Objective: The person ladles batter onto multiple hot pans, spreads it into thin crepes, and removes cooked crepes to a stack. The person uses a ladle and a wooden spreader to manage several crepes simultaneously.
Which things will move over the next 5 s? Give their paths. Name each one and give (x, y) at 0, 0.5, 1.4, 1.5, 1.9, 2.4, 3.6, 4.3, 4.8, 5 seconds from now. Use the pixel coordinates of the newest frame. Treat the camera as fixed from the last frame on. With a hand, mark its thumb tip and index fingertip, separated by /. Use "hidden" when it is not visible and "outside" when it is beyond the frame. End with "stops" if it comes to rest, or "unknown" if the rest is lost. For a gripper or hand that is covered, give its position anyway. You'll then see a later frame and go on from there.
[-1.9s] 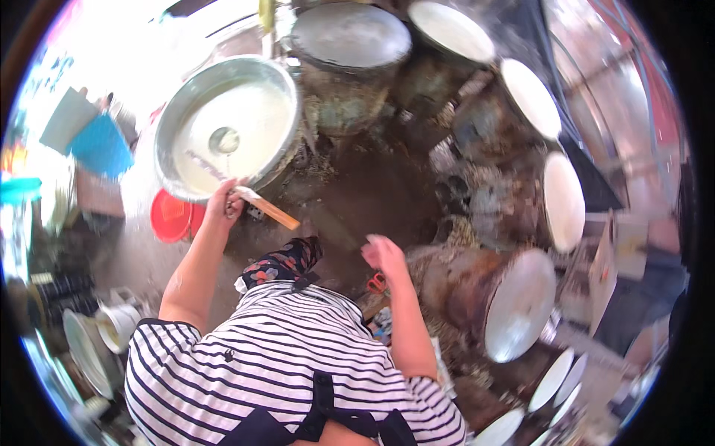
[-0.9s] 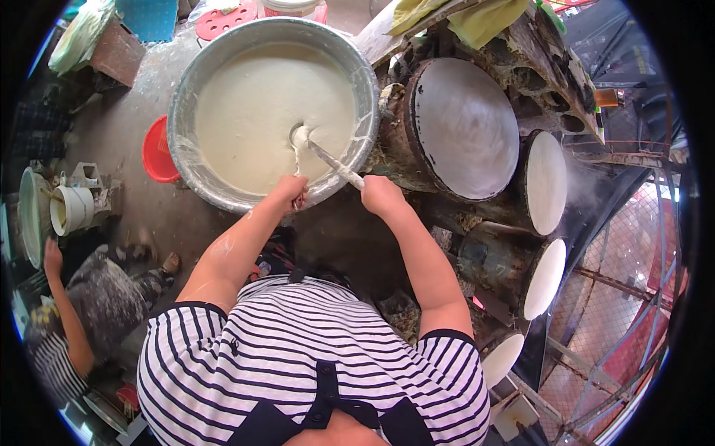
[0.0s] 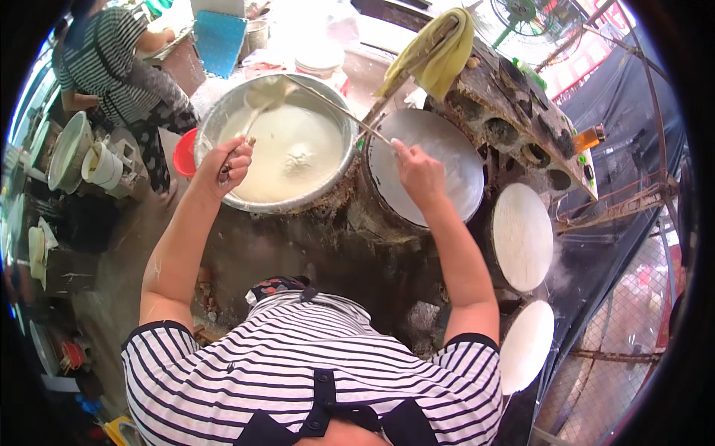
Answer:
metal ladle: (259, 106) (393, 127) (462, 163) (458, 155) (448, 132) (424, 110) (327, 115) (327, 133) (309, 145) (301, 145)
batter-coated wooden spreader: (352, 117) (450, 217) (445, 220) (451, 223) (450, 201) (450, 181) (429, 167) (435, 171) (431, 165) (418, 174)
left hand: (241, 135)/(238, 148) (344, 148)/(333, 162) (421, 191)/(423, 178) (418, 186)/(420, 172) (411, 175)/(410, 162) (405, 175)/(402, 172) (324, 169)/(322, 181) (331, 185)/(328, 196) (318, 196)/(317, 204) (310, 193)/(311, 200)
right hand: (401, 155)/(397, 142) (421, 249)/(417, 247) (430, 244)/(435, 236) (433, 244)/(439, 236) (430, 227)/(437, 220) (440, 210)/(444, 205) (426, 197)/(427, 189) (437, 207)/(436, 195) (441, 185)/(438, 174) (438, 205)/(433, 191)

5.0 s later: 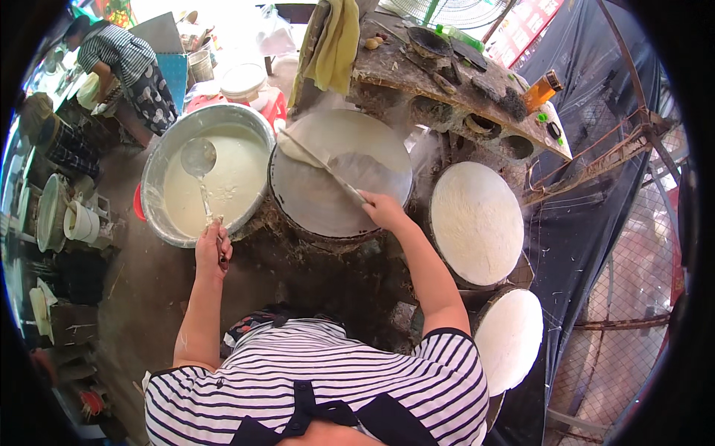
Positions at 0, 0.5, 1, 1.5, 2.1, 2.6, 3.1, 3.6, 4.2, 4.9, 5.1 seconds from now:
metal ladle: (201, 178) (195, 183) (188, 207) (196, 196) (188, 201) (195, 200) (203, 205) (208, 207) (207, 212) (199, 213) (202, 209)
batter-coated wooden spreader: (335, 176) (338, 173) (329, 165) (296, 205) (279, 215) (295, 229) (311, 242) (345, 247) (377, 224) (397, 184) (398, 206)
left hand: (217, 220)/(220, 226) (210, 224)/(212, 231) (203, 250)/(208, 255) (199, 237)/(201, 244) (190, 237)/(190, 244) (196, 237)/(199, 241) (206, 235)/(209, 239) (213, 236)/(216, 241) (211, 245)/(215, 250) (201, 245)/(206, 249) (204, 240)/(208, 244)
right hand: (362, 205)/(357, 191) (385, 192)/(375, 183) (380, 173)/(370, 167) (291, 230)/(288, 233) (274, 235)/(265, 243) (293, 247)/(283, 259) (310, 262)/(305, 276) (343, 267)/(345, 273) (381, 237)/(378, 248) (400, 209)/(402, 197) (388, 229)/(398, 210)

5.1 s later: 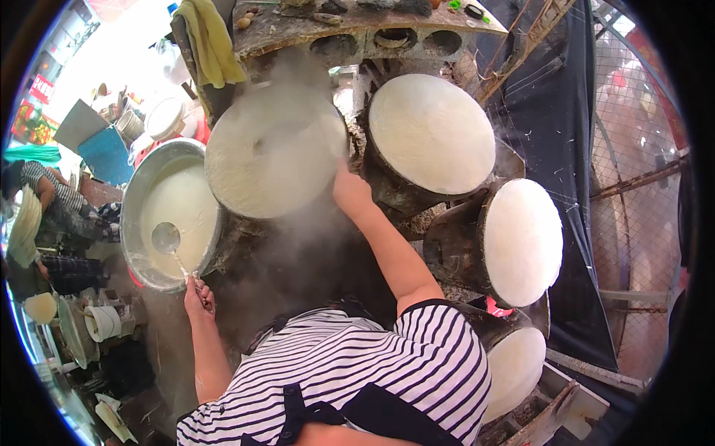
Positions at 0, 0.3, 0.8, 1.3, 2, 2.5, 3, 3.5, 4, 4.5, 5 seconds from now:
metal ladle: (174, 252) (179, 241) (178, 247) (173, 233) (198, 176) (232, 163) (143, 189) (145, 251) (172, 252) (181, 254) (185, 253)
batter-coated wooden spreader: (340, 156) (341, 133) (344, 155) (307, 185) (299, 179) (266, 213) (295, 199) (326, 172) (178, 284) (188, 259) (196, 253)
round pale yellow crepe: (515, 370) (515, 370) (515, 370) (515, 370) (515, 370) (515, 370) (515, 370) (515, 370) (515, 370) (507, 365) (519, 424)
left hand: (190, 277)/(194, 279) (193, 269)/(200, 273) (194, 275)/(200, 278) (191, 266)/(196, 269) (216, 233)/(217, 235) (248, 221)/(247, 219) (130, 230)/(131, 241) (138, 268)/(146, 254) (171, 269)/(180, 265) (190, 265)/(196, 259) (194, 259)/(199, 253)
right hand: (341, 182)/(342, 159) (347, 167)/(348, 146) (348, 188)/(352, 166) (314, 214)/(318, 190) (320, 205)/(313, 183) (263, 243)/(265, 228) (314, 230)/(307, 209) (330, 203)/(333, 191) (201, 295)/(206, 286) (474, 376)/(483, 375) outside

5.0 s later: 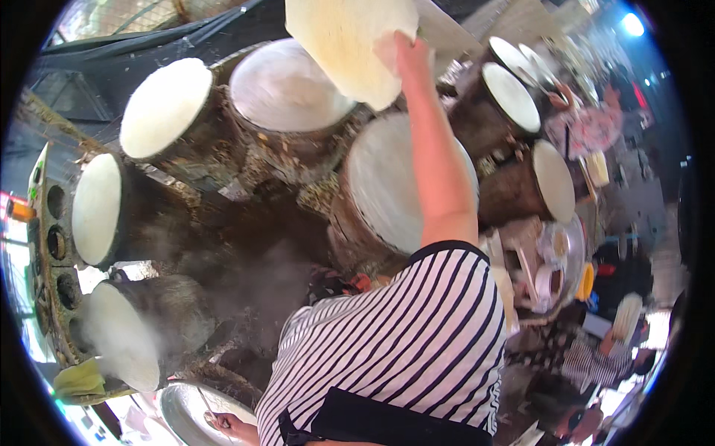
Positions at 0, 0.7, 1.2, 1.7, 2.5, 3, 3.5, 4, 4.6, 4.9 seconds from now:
metal ladle: (212, 419) (229, 425) (239, 429) (242, 429) (250, 440) (250, 444) outside (247, 444) outside outside
batter-coated wooden spreader: (211, 410) (233, 421) (255, 424) (261, 426) (221, 431) outside outside outside outside outside
round pale yellow crepe: (351, 40) (466, 302) (475, 329) stops
left hand: (215, 413)/(213, 407) (239, 427)/(234, 423) (250, 426)/(246, 416) (261, 421)/(262, 414) (259, 428)/(267, 426) (252, 429)/(257, 426) (259, 441)/(263, 436) (254, 429)/(259, 427) outside outside
right hand: (394, 35)/(398, 42) (474, 341)/(471, 338) (497, 332)/(497, 330) (286, 417)/(270, 410) (243, 419)/(244, 415) outside outside (231, 442)/(230, 440) (238, 437)/(241, 433) outside

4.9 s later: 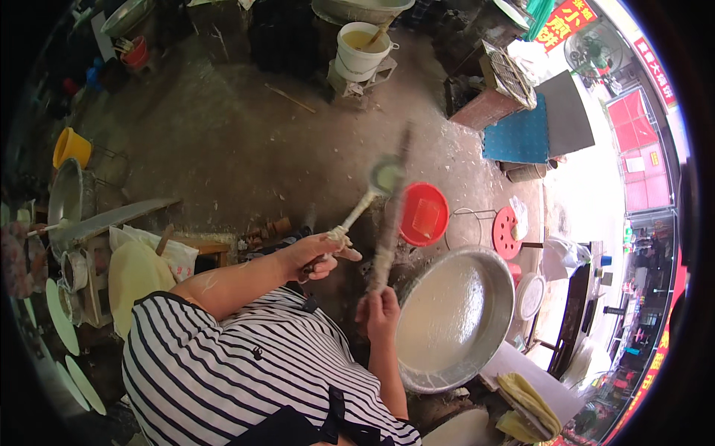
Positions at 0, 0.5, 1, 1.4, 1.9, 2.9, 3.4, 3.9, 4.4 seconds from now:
metal ladle: (373, 193) (267, 77) (212, 61) (214, 70) (217, 88) (256, 44) (298, 95) (372, 100) (419, 124)
batter-coated wooden spreader: (389, 234) (258, 104) (224, 76) (219, 76) (220, 92) (235, 73) (237, 151) (323, 117) (369, 140)
flat tapered bamboo stick: (290, 98) (290, 98) (290, 98) (290, 98) (279, 99) (343, 101) (377, 262) (443, 217) (446, 239)
left hand: (341, 242)/(347, 247) (267, 112)/(274, 114) (219, 76)/(223, 76) (221, 76)/(223, 76) (223, 91)/(225, 94) (231, 72)/(236, 70) (235, 135)/(248, 136) (311, 124)/(322, 126) (368, 136)/(371, 139)
right hand: (373, 292)/(370, 294) (287, 135)/(292, 142) (302, 108)/(305, 111) (286, 97)/(289, 96) (279, 100)/(282, 97) (326, 124)/(334, 111) (356, 266)/(366, 273) (434, 217)/(445, 212) (436, 246)/(442, 242)

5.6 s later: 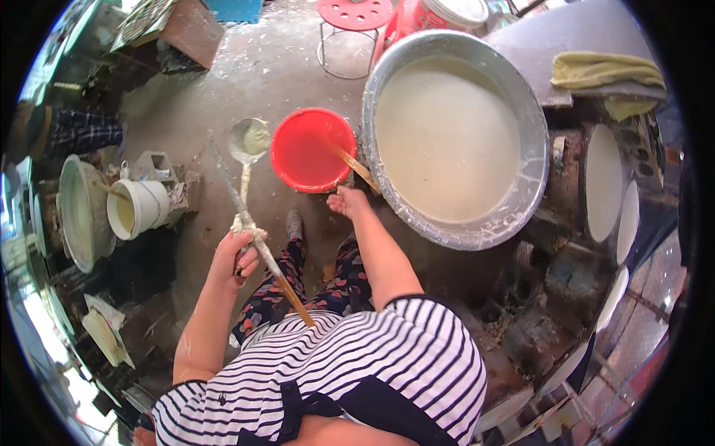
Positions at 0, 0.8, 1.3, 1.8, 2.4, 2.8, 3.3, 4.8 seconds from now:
metal ladle: (247, 165) (280, 181) (270, 153) (473, 150) (611, 250) (623, 237) (552, 204) (534, 244)
batter-coated wooden spreader: (255, 235) (336, 190) (352, 203) (539, 264) (581, 307) (599, 284) (534, 228) (526, 259)
round pale yellow crepe: (612, 299) (612, 299) (612, 299) (612, 299) (612, 299) (612, 299) (625, 317) (637, 231)
left hand: (248, 232)/(258, 235) (296, 212)/(296, 224) (262, 207)/(257, 219) (383, 226)/(384, 247) (581, 276)/(576, 291) (591, 285)/(583, 271) (538, 229)/(541, 213) (523, 257)/(529, 263)
right hand: (339, 185)/(334, 191) (363, 217)/(365, 212) (376, 244)/(379, 239) (519, 303)/(519, 290) (562, 326)/(563, 315) (578, 311)/(575, 304) (619, 298)/(623, 298) (643, 192)/(639, 192)

